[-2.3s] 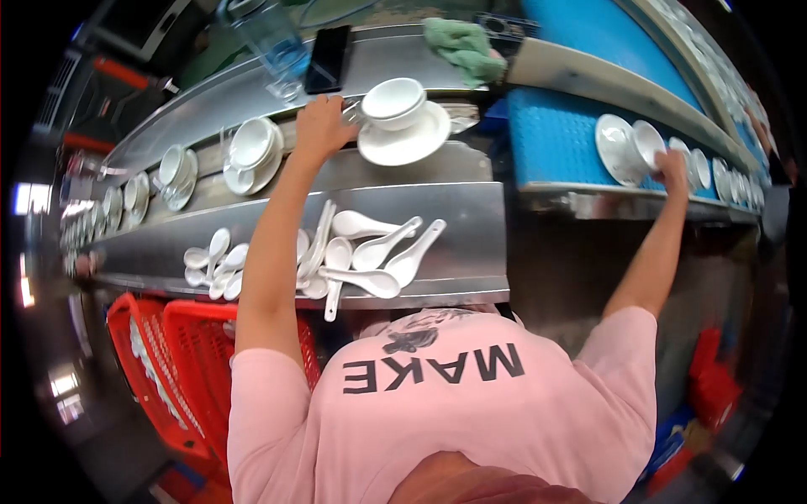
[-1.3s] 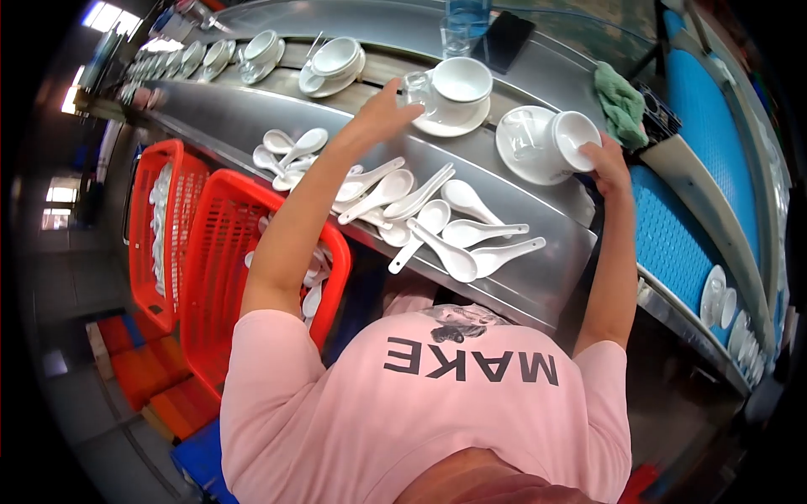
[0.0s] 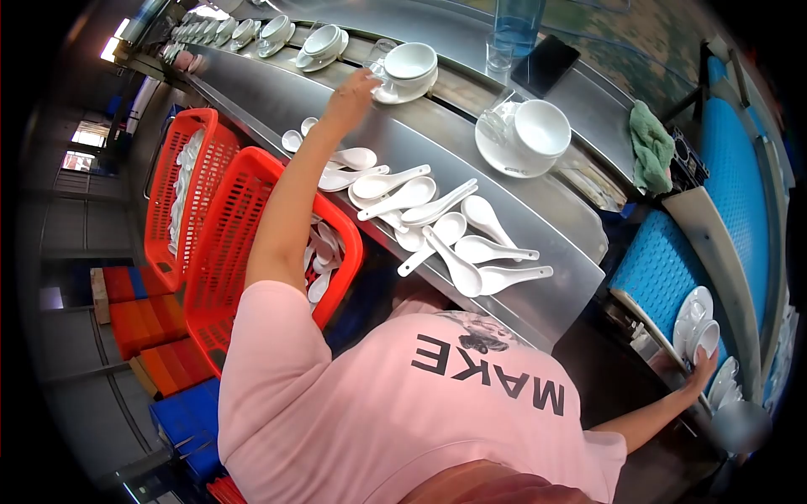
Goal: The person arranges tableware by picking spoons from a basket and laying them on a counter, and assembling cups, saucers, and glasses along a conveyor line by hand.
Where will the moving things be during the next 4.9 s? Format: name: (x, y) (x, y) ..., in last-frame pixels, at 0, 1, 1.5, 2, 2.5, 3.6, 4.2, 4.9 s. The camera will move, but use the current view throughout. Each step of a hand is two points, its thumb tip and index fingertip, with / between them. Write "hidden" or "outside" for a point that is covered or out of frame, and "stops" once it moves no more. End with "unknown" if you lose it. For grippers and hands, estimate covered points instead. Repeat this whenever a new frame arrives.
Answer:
white cup, bowl and saucer set with glass: (696, 330) (566, 176) (342, 53) stops
white cup, bowl and saucer set with glass: hidden (724, 364) (724, 364) (724, 364) (695, 320) (427, 78) stops
white ceramic spoon: hidden hidden hidden (361, 158) (394, 148) hidden hidden hidden
white ceramic spoon: hidden hidden hidden hidden (295, 155) (296, 146) (410, 138) (402, 67)
left hand: (369, 92)/(378, 80) (400, 106)/(399, 105) (399, 128)/(405, 121) (367, 160)/(371, 143) (393, 150)/(397, 143) (282, 136)/(290, 132) (392, 138)/(390, 135) (278, 229)/(278, 222)
right hand: (703, 345)/(710, 338) (600, 170)/(597, 156) (605, 172)/(611, 161) (709, 371)/(714, 372) (700, 332)/(711, 322) (629, 196)/(628, 181) (555, 308)/(556, 301) (554, 298)/(557, 289)

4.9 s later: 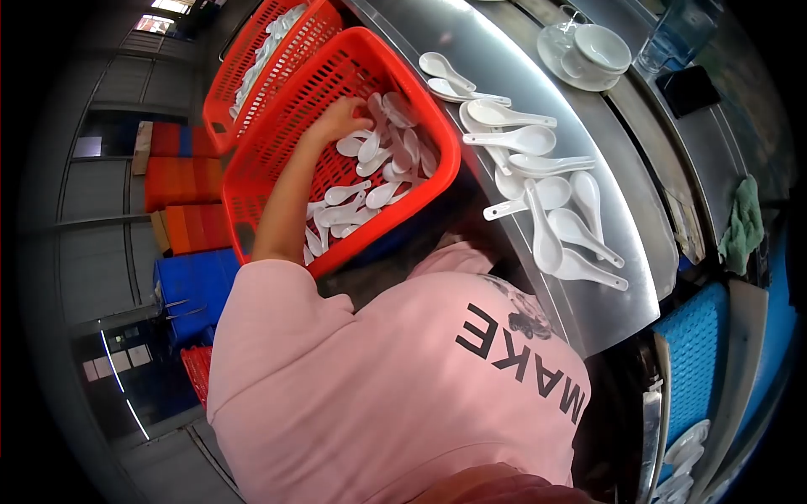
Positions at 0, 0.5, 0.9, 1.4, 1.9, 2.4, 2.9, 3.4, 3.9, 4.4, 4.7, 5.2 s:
white cup, bowl and saucer set with glass: (687, 444) (687, 444) (687, 444) (697, 404) (693, 215) (651, 153) stops
white cup, bowl and saucer set with glass: hidden hidden (689, 456) (689, 456) (689, 456) (689, 456) (689, 456) (689, 456) (689, 456) (689, 456) (689, 456) (700, 371)
bunch of white ceramic spoons: (358, 141) (371, 150) (376, 139) (373, 118) (496, 68) (479, 67) (479, 67) (479, 67) (479, 67) (479, 67) (479, 67) hidden
bunch of white ceramic spoons: hidden hidden hidden hidden hidden (371, 180) (397, 182) (386, 183) (374, 184) (362, 185) (377, 146) (437, 56)
left hand: (363, 119)/(366, 112) (367, 130)/(375, 124) (385, 149)/(381, 128) (380, 136)/(378, 125) (479, 64)/(502, 54) (389, 82)/(382, 80) (410, 163)/(416, 152) (455, 216)/(463, 204) (484, 230)/(490, 217) (450, 214)/(451, 200) (394, 169)/(387, 163) (424, 91)/(433, 59)
right hand: (591, 322)/(596, 316) (589, 328)/(595, 322) (666, 408)/(668, 397) (690, 426)/(699, 424) (715, 245)/(727, 227) (718, 238)/(725, 228) (696, 373)/(703, 369) (698, 382)/(702, 377) (587, 314)/(603, 302) (589, 286)/(601, 277) (630, 357)/(635, 342) (713, 382)/(722, 376)

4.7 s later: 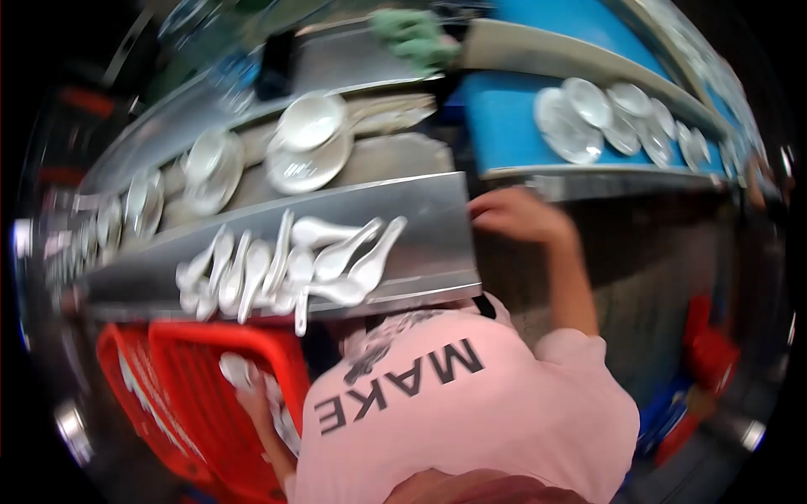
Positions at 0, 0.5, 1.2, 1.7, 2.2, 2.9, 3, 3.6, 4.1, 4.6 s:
white cup, bowl and saucer set with glass: (571, 120) (552, 117) (454, 134) (309, 159) (149, 216) stops
white cup, bowl and saucer set with glass: (627, 116) (627, 116) (627, 116) (627, 116) (542, 104) (409, 129) (368, 139) (225, 185) stops
white cup, bowl and saucer set with glass: (657, 130) (657, 130) (657, 130) (657, 130) (657, 130) (657, 130) (657, 130) (657, 130) (538, 114) (480, 121)
bunch of white ceramic spoons: (240, 372) (173, 310) (317, 256) (324, 250) (312, 247) stops
white ceramic spoon: (320, 232) (320, 232) (320, 232) (320, 232) (341, 217) (193, 232) (187, 228) (161, 218) hidden hidden
white ceramic spoon: hidden hidden hidden hidden hidden (209, 256) (209, 256) (209, 256) (199, 240) (162, 178)
left hand: (257, 371)/(254, 372) (189, 336)/(171, 318) (280, 270)/(284, 250) (291, 263)/(286, 241) (319, 218)/(323, 196) (176, 241)/(175, 242) (172, 235)/(173, 238) (155, 233)/(152, 230) (190, 247)/(188, 243) (219, 248)/(214, 237)
right hand: (483, 222)/(472, 211) (571, 99)/(570, 84) (521, 107)/(515, 91) (387, 112)/(377, 104) (568, 80)/(570, 64) (473, 107)/(461, 91) (444, 109)/(430, 96) (449, 58)/(449, 44) (551, 102)/(548, 85) (514, 105)/(502, 86)

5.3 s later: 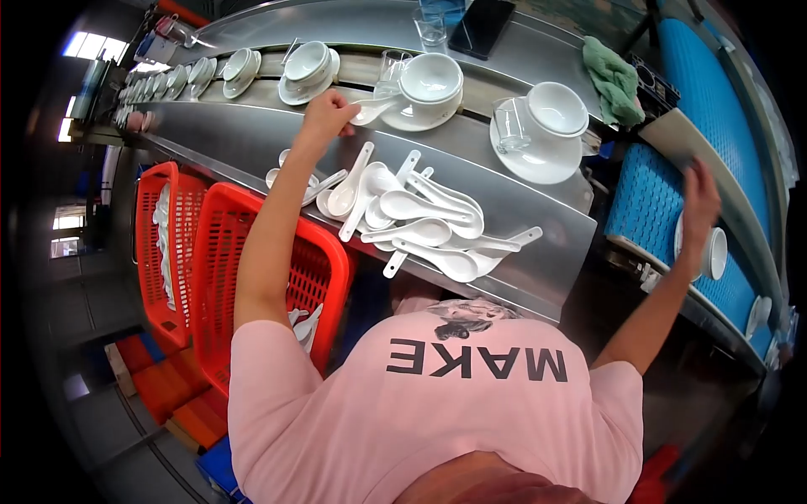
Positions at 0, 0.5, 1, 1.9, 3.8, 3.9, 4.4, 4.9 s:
white cup, bowl and saucer set with glass: (704, 248) (691, 234) (610, 173) (488, 128) (393, 86) stops
white cup, bowl and saucer set with glass: (758, 316) (758, 316) (758, 316) (758, 316) (758, 316) (758, 316) (758, 316) (716, 261)
white ceramic spoon: (373, 110) (356, 69) (356, 69) hidden hidden hidden hidden hidden
white ceramic spoon: hidden (299, 170) (356, 138) (379, 79) hidden hidden hidden hidden
white ceramic spoon: hidden hidden (300, 189) (290, 183) hidden (349, 67) stops
bunch of white ceramic spoons: hidden hidden hidden (292, 330) (305, 304) (306, 290) (285, 268) (243, 165)
left hand: (358, 109)/(353, 110) (291, 166)/(305, 153) (341, 137)/(342, 134) (282, 176)/(279, 173) (305, 318)/(290, 295) (301, 305)/(292, 286) (284, 279)/(273, 265) (252, 179)/(240, 165)
right hand: (691, 172)/(698, 158) (697, 247)/(705, 231) (634, 175)/(636, 153) (543, 123)/(545, 105) (567, 263)/(565, 256) (556, 259)/(554, 254) (538, 258)/(540, 254) (728, 243)/(742, 250)

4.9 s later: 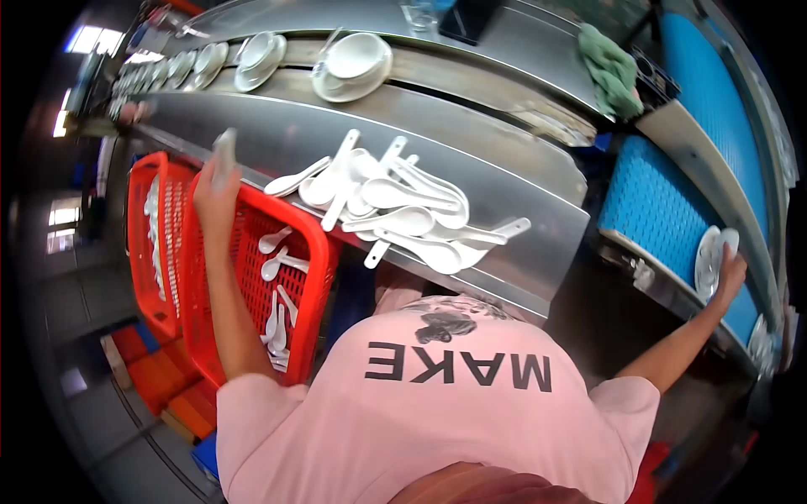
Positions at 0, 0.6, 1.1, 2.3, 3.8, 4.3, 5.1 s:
white cup, bowl and saucer set with glass: (715, 261) (702, 249) (648, 193) (449, 88) stops
bunch of white ceramic spoons: (224, 154) (300, 143) (291, 143) (290, 158) stops
bunch of white ceramic spoons: hidden hidden hidden hidden (245, 245) (291, 245) (270, 258)
left hand: (234, 169)/(223, 154) (287, 151)/(286, 131) (270, 134)/(273, 128) (405, 118)/(409, 112) (243, 260)/(236, 254) (286, 249)/(268, 240) (268, 264)/(259, 247)
right hand: (727, 243)/(741, 250) (722, 254)/(727, 252) (677, 201)/(683, 183) (677, 210)/(683, 199) (668, 208)/(667, 198) stops

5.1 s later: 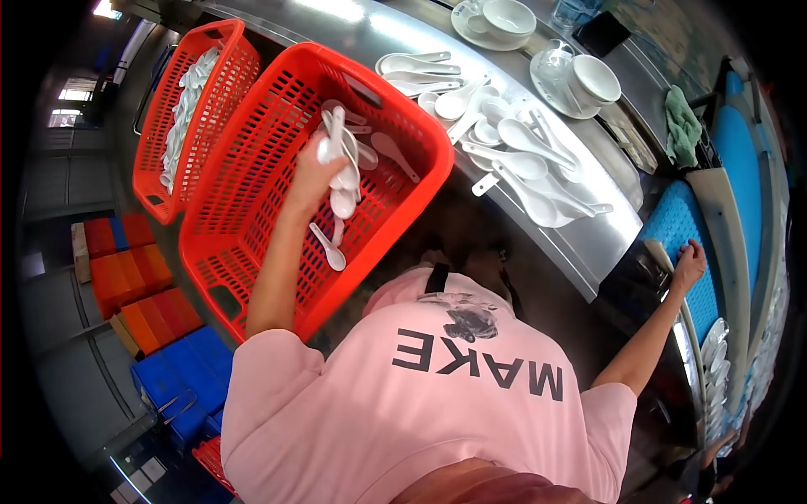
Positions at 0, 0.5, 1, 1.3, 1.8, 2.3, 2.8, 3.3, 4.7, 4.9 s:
white cup, bowl and saucer set with glass: (715, 341) (715, 341) (715, 341) (715, 341) (715, 341) (715, 341) (715, 341) (715, 341) (689, 228) (682, 197)
bunch of white ceramic spoons: (339, 157) (406, 31) (381, 38) stops
bunch of white ceramic spoons: hidden (358, 143) (344, 144) (358, 150) (335, 141) (381, 169) (374, 166) (367, 163) (584, 203) (585, 206)
left hand: (346, 159)/(341, 138) (399, 34)/(416, 17) (322, 149)/(331, 116) (338, 157)/(335, 145) (322, 148)/(325, 145) (380, 197)/(392, 162) (368, 172)/(358, 167) (377, 170)/(369, 164) (594, 192)/(610, 182) (575, 165)/(588, 150)
right hand: (691, 248)/(690, 241) (691, 246)/(689, 240) (691, 246)/(690, 239) (690, 245)/(689, 240) (691, 246)/(691, 240) (689, 246)/(688, 243) (631, 276)/(633, 270) (578, 219)/(580, 215) (698, 237)/(701, 221) (685, 208)/(687, 194)

